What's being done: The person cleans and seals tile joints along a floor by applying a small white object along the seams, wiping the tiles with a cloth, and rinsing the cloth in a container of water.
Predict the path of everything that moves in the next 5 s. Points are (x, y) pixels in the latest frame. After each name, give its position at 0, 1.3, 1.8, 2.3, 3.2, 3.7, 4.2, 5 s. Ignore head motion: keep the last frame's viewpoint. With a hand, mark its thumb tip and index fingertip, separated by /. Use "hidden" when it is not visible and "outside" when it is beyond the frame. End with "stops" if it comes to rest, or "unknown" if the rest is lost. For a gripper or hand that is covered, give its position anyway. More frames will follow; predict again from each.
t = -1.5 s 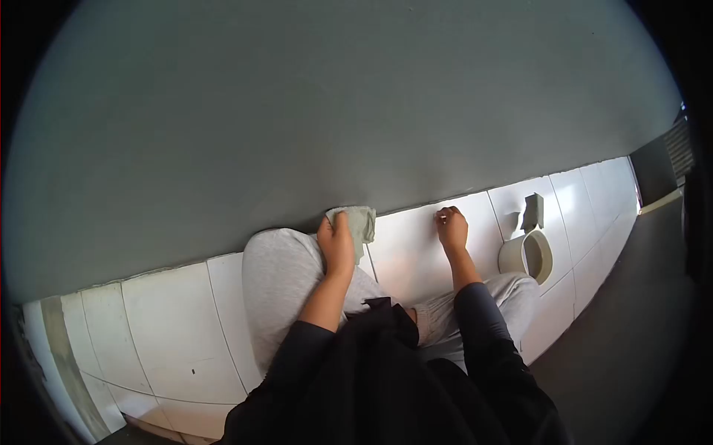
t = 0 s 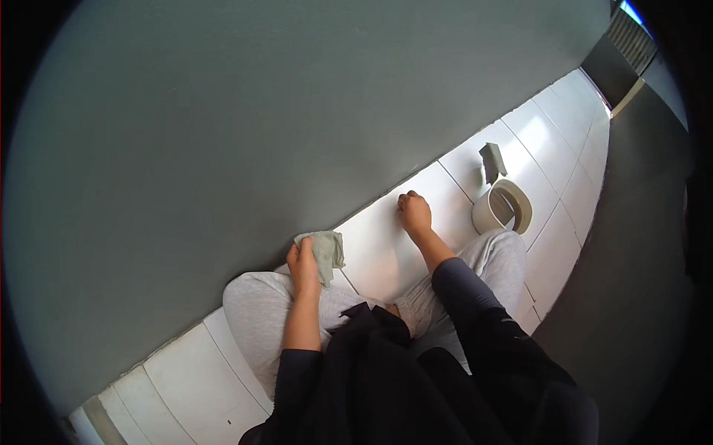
grey-green wiping cloth: (325, 251) (308, 249) (310, 248) (310, 249) (299, 247) (297, 247) (298, 247) (304, 251)
small white lump: hidden hidden (384, 203) hidden hidden hidden hidden (423, 177)
left hand: (307, 236)/(312, 235) (285, 240)/(292, 241) (285, 239)/(295, 240) (287, 239)/(295, 242) (277, 243)/(281, 238) (275, 244)/(281, 240) (277, 243)/(283, 238) (292, 247)/(282, 246)
right hand: (402, 209)/(401, 209) (372, 211)/(370, 208) (386, 207)/(384, 205) (383, 227)/(384, 227) (333, 257)/(336, 258) (329, 246)/(328, 246) (327, 244)/(324, 243) (427, 178)/(428, 171)

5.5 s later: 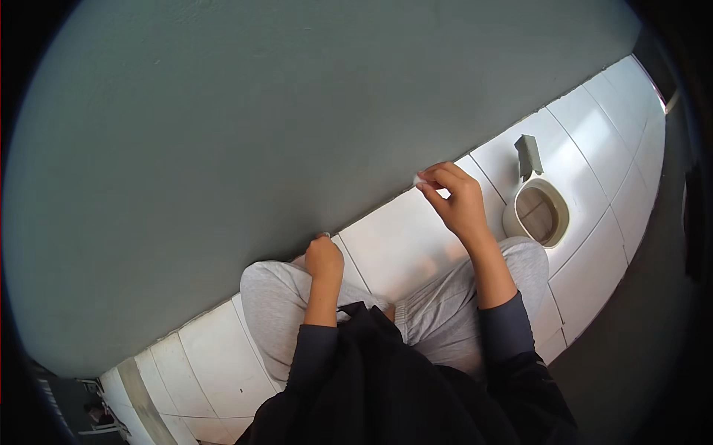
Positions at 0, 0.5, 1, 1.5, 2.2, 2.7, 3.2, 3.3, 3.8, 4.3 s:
grey-green wiping cloth: (324, 236) (340, 250) (350, 238) (378, 226) (459, 178) (471, 169) (474, 173) (472, 173) (549, 206) (539, 203)
small white lump: (419, 180) (419, 182) (424, 172) (524, 139) (541, 134) (544, 131) (567, 144) (577, 154) hidden hidden
left hand: (331, 243)/(323, 244) (375, 255)/(341, 245) (368, 271)/(357, 236) (379, 266)/(391, 233) (460, 208)/(473, 185) (474, 188)/(482, 175) (474, 166)/(477, 161) (467, 160)/(471, 156) (536, 217)/(541, 205) (531, 212)/(529, 208)
right hand: (422, 184)/(424, 176) (421, 185)/(425, 181) (428, 177)/(432, 172) (525, 145)/(527, 140) (543, 139)/(545, 134) (547, 134)/(546, 132) (570, 147)/(568, 144) (583, 156)/(579, 154) (551, 219)/(550, 216) (542, 227)/(539, 219)

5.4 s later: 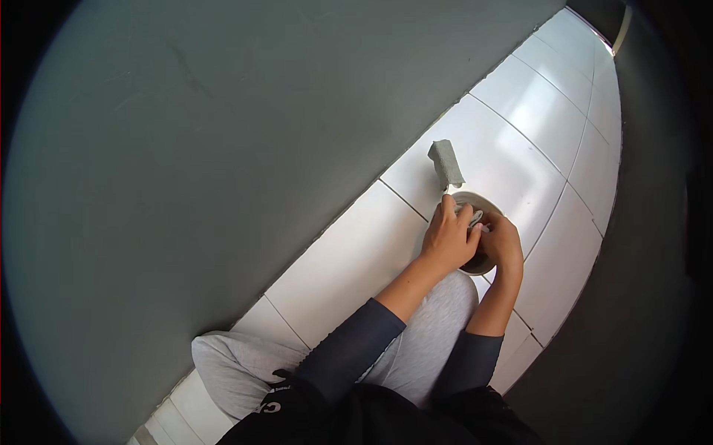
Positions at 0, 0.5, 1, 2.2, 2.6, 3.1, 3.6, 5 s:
grey-green wiping cloth: (474, 218) (471, 222) (468, 224) (353, 254) (350, 274) (389, 266) (401, 235) (327, 248)
left hand: (470, 224)/(468, 208) (461, 227)/(465, 211) (484, 223)/(465, 230) (362, 245)/(351, 235) (343, 263)/(341, 249) (387, 293)/(391, 277) (408, 261)/(418, 232) (338, 264)/(332, 237)

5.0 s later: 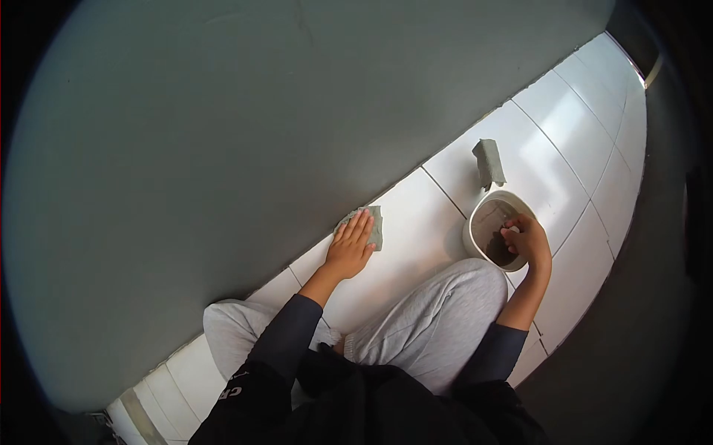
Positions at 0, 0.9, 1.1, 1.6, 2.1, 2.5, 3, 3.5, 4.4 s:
grey-green wiping cloth: (362, 227) (309, 285) (316, 286) (416, 226) (430, 228) (380, 270) (314, 277) (308, 278) (186, 344)
left hand: (371, 244)/(369, 217) (333, 302)/(315, 275) (339, 310)/(327, 278) (432, 251)/(434, 222) (443, 254)/(449, 225) (396, 294)/(401, 267) (337, 289)/(324, 265) (334, 288)/(332, 279) (166, 341)/(168, 339)
right hand: (503, 232)/(509, 229) (502, 230)/(507, 228) (502, 229)/(507, 227) (502, 232)/(507, 228) (502, 231)/(503, 230) (501, 233)/(505, 226) (506, 215)/(512, 202) (512, 216)/(515, 203) (533, 221)/(538, 209)

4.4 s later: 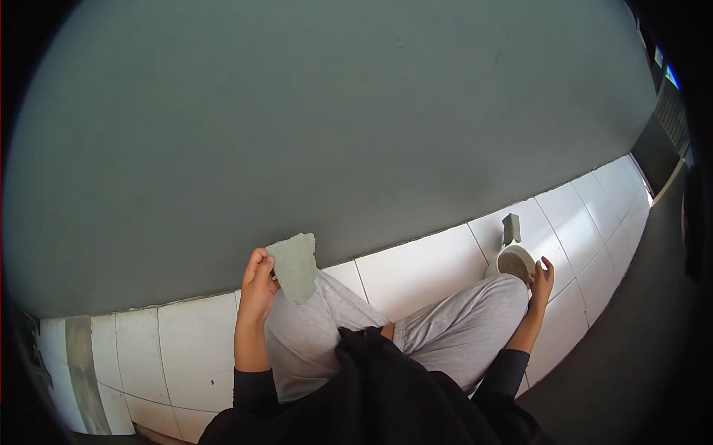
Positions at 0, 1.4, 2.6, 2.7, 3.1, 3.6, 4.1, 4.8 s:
grey-green wiping cloth: (293, 265) (407, 178) (405, 210) (420, 228) (454, 220) (427, 221) (383, 235) (435, 239)
small white lump: hidden (553, 286) hidden hidden hidden hidden (590, 266) (489, 287)
left hand: (269, 256)/(275, 254) (399, 175)/(398, 178) (400, 201)/(405, 205) (418, 223)/(418, 224) (437, 216)/(440, 220) (423, 211)/(429, 216) (384, 212)/(389, 219) (434, 215)/(437, 219)
right hand: (537, 261)/(541, 257) (540, 277)/(548, 268) (512, 255)/(521, 249) (511, 262)/(519, 256) (535, 270)/(544, 267) (546, 295)/(559, 278) (556, 301)/(572, 275) (487, 287)/(491, 280)

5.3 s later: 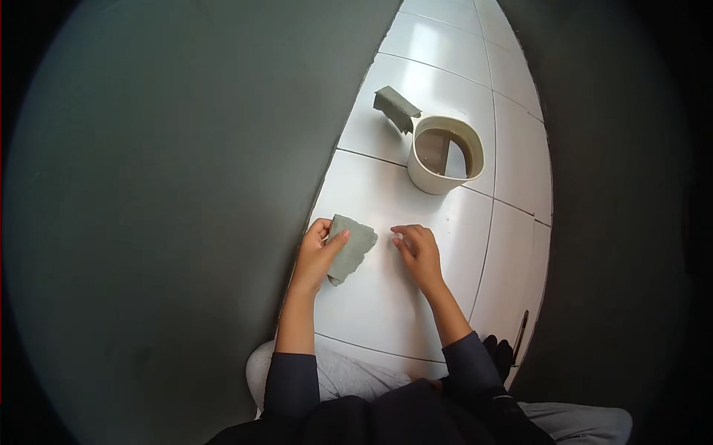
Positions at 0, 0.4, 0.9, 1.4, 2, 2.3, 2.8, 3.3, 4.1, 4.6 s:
grey-green wiping cloth: (350, 246) (347, 242) (348, 239) (349, 238) (346, 237) (346, 239) (340, 239) (335, 237) (388, 259) (395, 206)
small white lump: (398, 236) (394, 230) (389, 206) (390, 193) (387, 186) (384, 178) (379, 177) (390, 186) (489, 236) (485, 235)
left hand: (347, 229)/(342, 229) (341, 224)/(338, 227) (343, 224)/(341, 226) (345, 224)/(343, 225) (341, 222)/(339, 223) (343, 222)/(340, 224) (330, 219)/(330, 220) (325, 217)/(327, 218) (412, 289)/(411, 259) (407, 233)/(420, 208)
right hand: (396, 241)/(397, 233) (398, 233)/(398, 227) (393, 204)/(392, 200) (394, 195)/(395, 194) (392, 184)/(393, 185) (389, 178)/(388, 180) (385, 177)/(384, 180) (394, 186)/(395, 186) (488, 236)/(490, 239) (485, 237)/(488, 238)

